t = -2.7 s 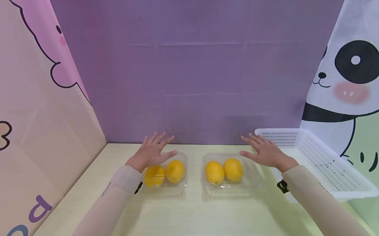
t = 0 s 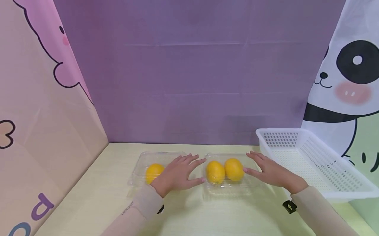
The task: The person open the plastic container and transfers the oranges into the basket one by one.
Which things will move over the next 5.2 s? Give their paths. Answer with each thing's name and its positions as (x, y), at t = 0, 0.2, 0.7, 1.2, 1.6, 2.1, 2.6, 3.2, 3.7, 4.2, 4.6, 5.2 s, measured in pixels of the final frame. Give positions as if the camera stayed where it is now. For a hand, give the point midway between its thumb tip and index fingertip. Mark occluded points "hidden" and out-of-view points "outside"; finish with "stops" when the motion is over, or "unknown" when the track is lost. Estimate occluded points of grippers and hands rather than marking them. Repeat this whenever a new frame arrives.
left hand: (200, 168) (203, 171) (207, 177) stops
right hand: (239, 161) (240, 162) (240, 164) (241, 167) (245, 170) (248, 175) (249, 178) (250, 179) (250, 180) stops

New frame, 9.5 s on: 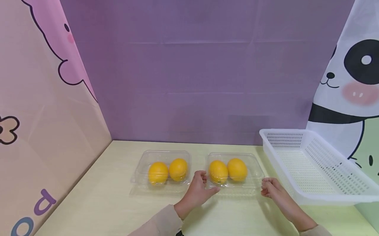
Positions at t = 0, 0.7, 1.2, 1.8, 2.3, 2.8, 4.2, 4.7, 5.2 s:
left hand: (207, 179) (207, 182) (207, 183) (206, 182) (206, 181) (206, 176) (213, 172) (213, 167) (212, 158)

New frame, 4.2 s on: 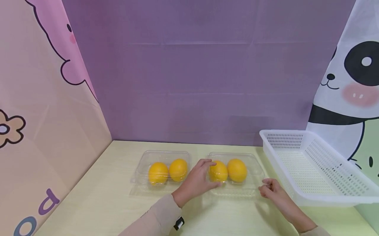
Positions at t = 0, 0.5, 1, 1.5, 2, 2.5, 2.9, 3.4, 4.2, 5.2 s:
clear plastic clamshell container: (234, 173) (234, 172) (234, 171) (234, 171) (234, 170) (233, 168) (234, 166) (234, 166) (233, 164) (233, 162)
left hand: (213, 172) (213, 167) (212, 158) (210, 151) (208, 145) (208, 139) (208, 135) (207, 133) (206, 130) (204, 129)

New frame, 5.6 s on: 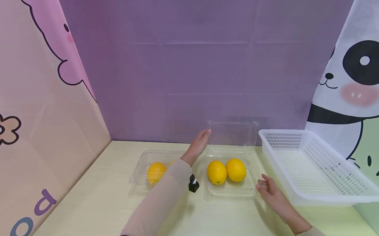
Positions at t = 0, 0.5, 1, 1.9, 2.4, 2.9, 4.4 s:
left hand: (203, 129) (202, 131) (203, 134) (202, 137) (203, 141) (204, 143) (204, 152)

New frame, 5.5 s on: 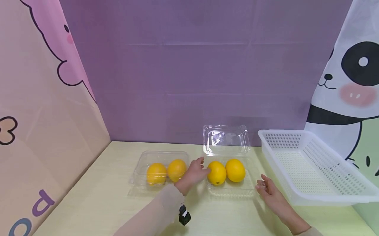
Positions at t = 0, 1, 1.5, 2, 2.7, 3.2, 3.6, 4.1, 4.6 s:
right hand: (251, 179) (251, 179) (250, 176) (248, 171) (239, 165) (233, 163) (231, 160) (228, 163) (226, 164)

